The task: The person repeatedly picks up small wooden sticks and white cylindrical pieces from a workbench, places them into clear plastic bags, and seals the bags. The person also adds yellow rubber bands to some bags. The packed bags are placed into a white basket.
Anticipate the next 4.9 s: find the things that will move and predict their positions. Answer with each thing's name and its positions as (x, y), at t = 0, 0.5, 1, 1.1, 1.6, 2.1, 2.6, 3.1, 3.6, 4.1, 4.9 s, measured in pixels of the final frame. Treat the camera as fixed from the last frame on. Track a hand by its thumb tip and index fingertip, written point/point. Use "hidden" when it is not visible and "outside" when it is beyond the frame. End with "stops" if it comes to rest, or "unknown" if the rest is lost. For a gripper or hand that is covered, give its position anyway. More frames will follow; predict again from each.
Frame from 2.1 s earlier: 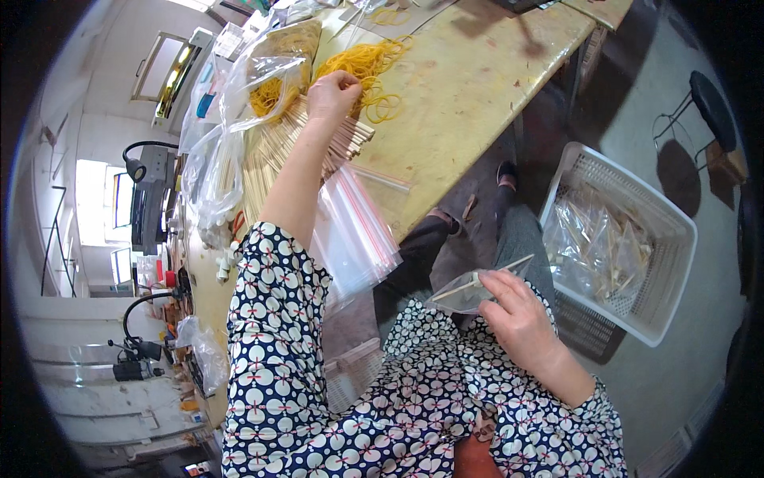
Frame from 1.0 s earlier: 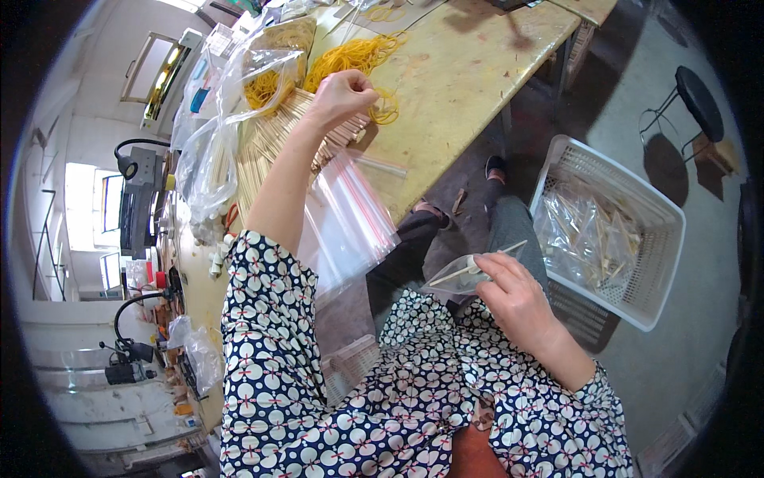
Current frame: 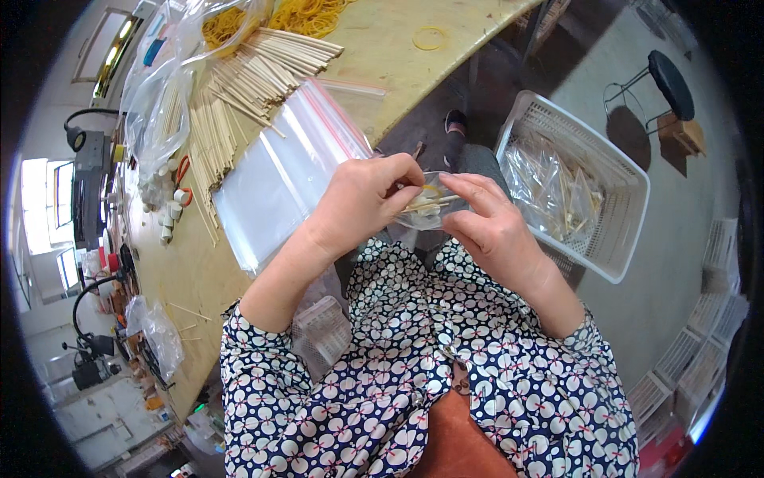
clear zip bag: (430, 206) (429, 207) (437, 203) (443, 206) (435, 207) (407, 235) (438, 219) (434, 227) (469, 215) (551, 192) hidden
single yellow rubber band: (430, 38) (430, 38) (447, 100) (465, 168) hidden hidden hidden hidden hidden hidden hidden
clear zip bag: hidden hidden hidden hidden hidden hidden hidden hidden hidden (303, 166) (345, 202)
left hand: (412, 186)/(412, 180) (429, 87)/(424, 76) (441, 109)/(432, 107) (442, 167)/(436, 162) (376, 233)/(377, 216) (331, 250)/(341, 249) (395, 232)/(392, 229) (410, 231)/(409, 226) (391, 243)/(390, 243) (322, 163)/(297, 161) (339, 199)/(332, 202)
right hand: (454, 230)/(457, 222) (467, 223)/(470, 217) (476, 220)/(480, 213) (471, 221)/(475, 213) (443, 233)/(438, 224) (432, 214)/(427, 212) (421, 221)/(418, 218) (433, 227)/(423, 218) (523, 182)/(514, 182) (608, 181)/(606, 170) (437, 213)/(433, 210)

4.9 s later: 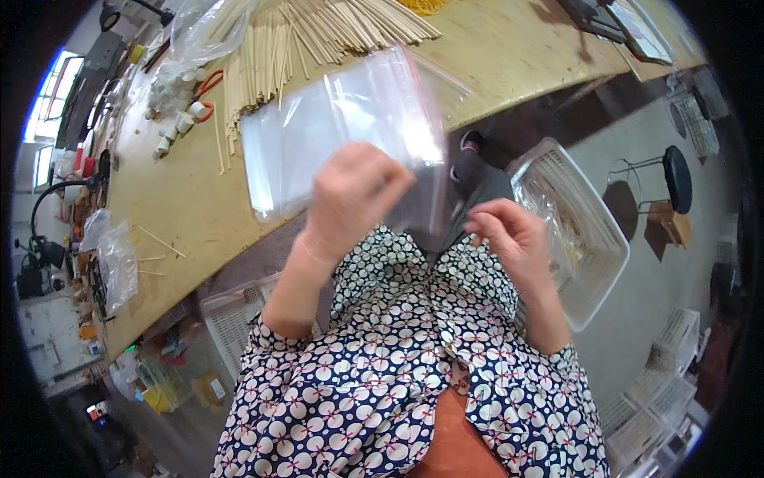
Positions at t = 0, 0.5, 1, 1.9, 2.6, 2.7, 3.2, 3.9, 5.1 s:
clear zip bag: (400, 173) (437, 204) (442, 215) (393, 237) (364, 227) (363, 228) (399, 233) (410, 235) (419, 234)
white cylindrical pieces: hidden hidden hidden (167, 131) (203, 173) (264, 194) (396, 224) (417, 231) (434, 228)
thin wooden stick: (218, 139) (218, 139) (218, 139) (218, 139) (218, 139) (218, 139) (218, 139) (203, 156) hidden
left hand: (394, 169)/(388, 168) (433, 240)/(430, 226) (412, 206)/(417, 202) (215, 154)/(195, 137) (205, 179)/(209, 176) (262, 212)/(267, 196) (252, 144)/(252, 141) (197, 135)/(199, 128) (303, 32)/(286, 46)
right hand: (477, 217)/(472, 213) (447, 236)/(449, 250) (446, 234)/(449, 256) (438, 239)/(424, 233) (408, 245)/(405, 237) (408, 249)/(405, 238) (435, 259)/(439, 255) (447, 258)/(448, 250) (454, 260)/(456, 253)

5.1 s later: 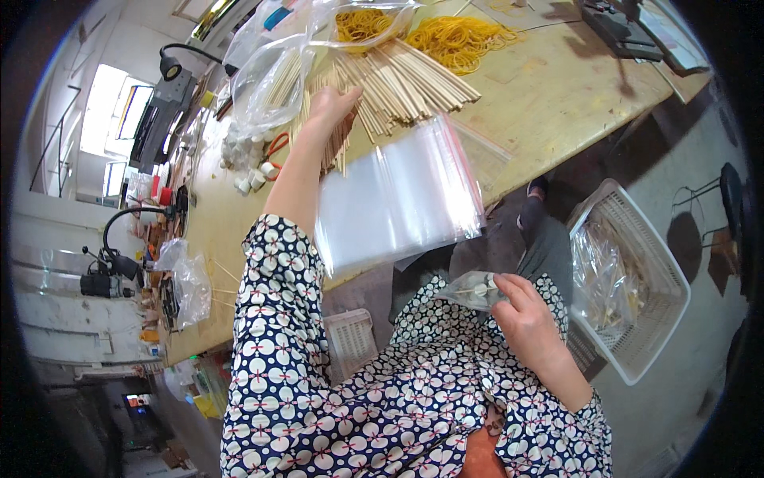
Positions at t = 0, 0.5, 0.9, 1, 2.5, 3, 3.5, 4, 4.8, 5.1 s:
clear zip bag: (470, 290) (479, 286) (478, 286) (478, 284) (473, 290) (489, 290) (491, 281) (468, 288) (490, 291) (495, 288)
white cylindrical pieces: (480, 288) (493, 288) (492, 289) (493, 287) (487, 290) (499, 287) (511, 283) (481, 280) hidden hidden
thin wooden stick: hidden (351, 126) (342, 116) (331, 163) (468, 295) (483, 291) (480, 283) (457, 287) hidden hidden
thin wooden stick: hidden hidden hidden hidden hidden hidden (372, 112) (448, 296) (508, 286) (513, 283)
left hand: (360, 95)/(347, 108) (343, 90)/(346, 99) (328, 103)/(332, 105) (336, 154)/(337, 148) (427, 206)/(420, 201) (413, 92)/(404, 106) (332, 169)/(329, 175) (423, 303)/(420, 295) (454, 304)/(452, 302) (451, 306)/(451, 303)
right hand: (501, 316)/(503, 309) (507, 313)/(508, 304) (509, 311)/(509, 303) (510, 310)/(512, 302) (504, 318)/(506, 309) (515, 315)/(519, 307) (521, 308)/(523, 302) (502, 312)/(504, 304) (464, 330)/(465, 311) (461, 331)/(463, 314)

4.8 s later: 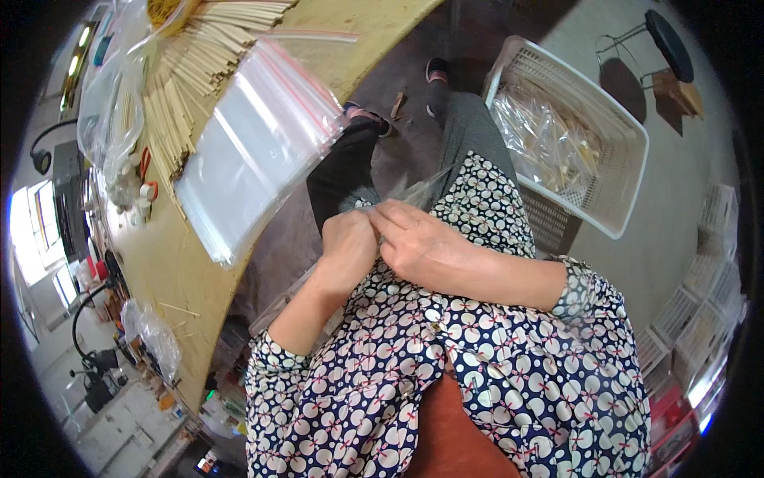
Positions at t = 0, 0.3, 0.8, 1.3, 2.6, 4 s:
clear zip bag: (408, 198) (414, 192) (381, 207) (392, 205) (427, 162) hidden
thin wooden stick: (427, 185) (433, 179) (374, 212) (386, 209) (436, 149) hidden
left hand: (377, 228)/(376, 226) (376, 231)/(376, 228) (347, 229)/(335, 200) (362, 231)/(358, 221) outside outside
right hand: (396, 255)/(388, 233) (394, 257)/(388, 237) (430, 226)/(428, 213) (431, 217)/(429, 206) (458, 186)/(460, 175) unknown

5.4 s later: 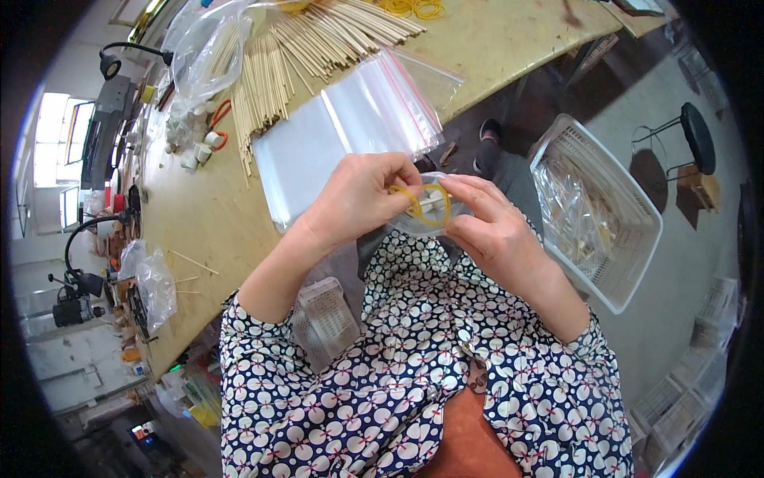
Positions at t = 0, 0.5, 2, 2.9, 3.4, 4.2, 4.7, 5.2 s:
clear zip bag: (424, 209) (427, 214) (455, 227) (574, 205) hidden hidden hidden hidden
thin wooden stick: (430, 201) (425, 215) hidden hidden hidden hidden hidden hidden
clear zip bag: hidden hidden hidden (353, 127) (397, 186) (468, 199) (456, 200) (411, 218)
left hand: (414, 190)/(411, 186) (393, 218)/(399, 180) (409, 232)/(407, 229) (351, 132)/(344, 134) (382, 179)/(371, 176) (437, 226)/(436, 223) (439, 238)/(442, 233) (365, 232)/(366, 221)
right hand: (457, 233)/(462, 225) (454, 235)/(460, 228) (479, 203)/(477, 198) (614, 209)/(612, 203) (462, 195)/(451, 201) (443, 221)/(447, 234) (460, 208)/(461, 223) (456, 219)/(447, 205)

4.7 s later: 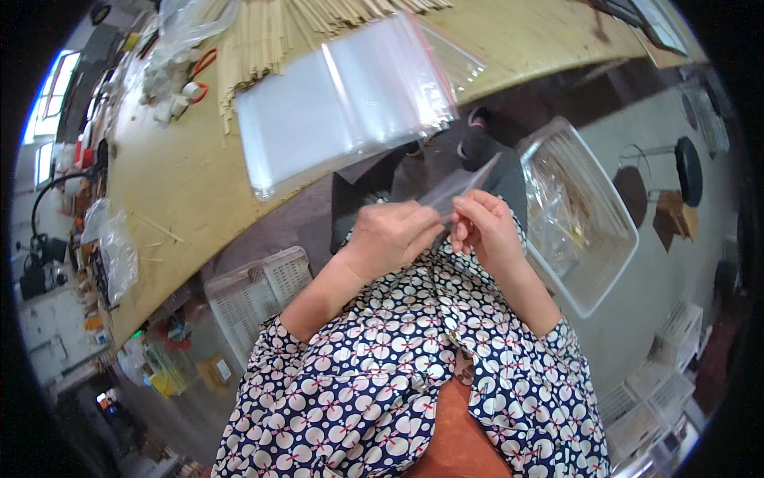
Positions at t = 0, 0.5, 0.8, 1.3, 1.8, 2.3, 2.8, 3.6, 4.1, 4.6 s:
clear zip bag: (454, 189) (407, 201) (409, 221) (397, 222) (396, 214) (396, 214) (407, 215) (413, 208) (423, 216) (438, 216)
white cylindrical pieces: hidden (175, 103) (175, 103) (178, 99) (339, 226) (331, 189) (410, 214) (424, 208) (436, 219) (452, 220)
thin wooden stick: hidden hidden hidden hidden hidden (224, 110) (224, 110) (263, 178) hidden hidden
left hand: (430, 226)/(434, 221) (355, 209)/(357, 197) (199, 98)/(186, 80) (197, 103)/(188, 89) (350, 227)/(348, 182) (353, 200)/(356, 173) (227, 62)/(219, 75) (287, 174)/(280, 163) (327, 109)/(325, 103) outside/(307, 13)
right hand: (457, 198)/(455, 214) (453, 209)/(446, 194) (452, 223)/(437, 211) (439, 229)/(428, 219) (423, 240)/(419, 229) (432, 238)/(432, 231) (440, 243)/(439, 235) (453, 235)/(454, 227) (457, 245)/(455, 235) (468, 246)/(464, 236)

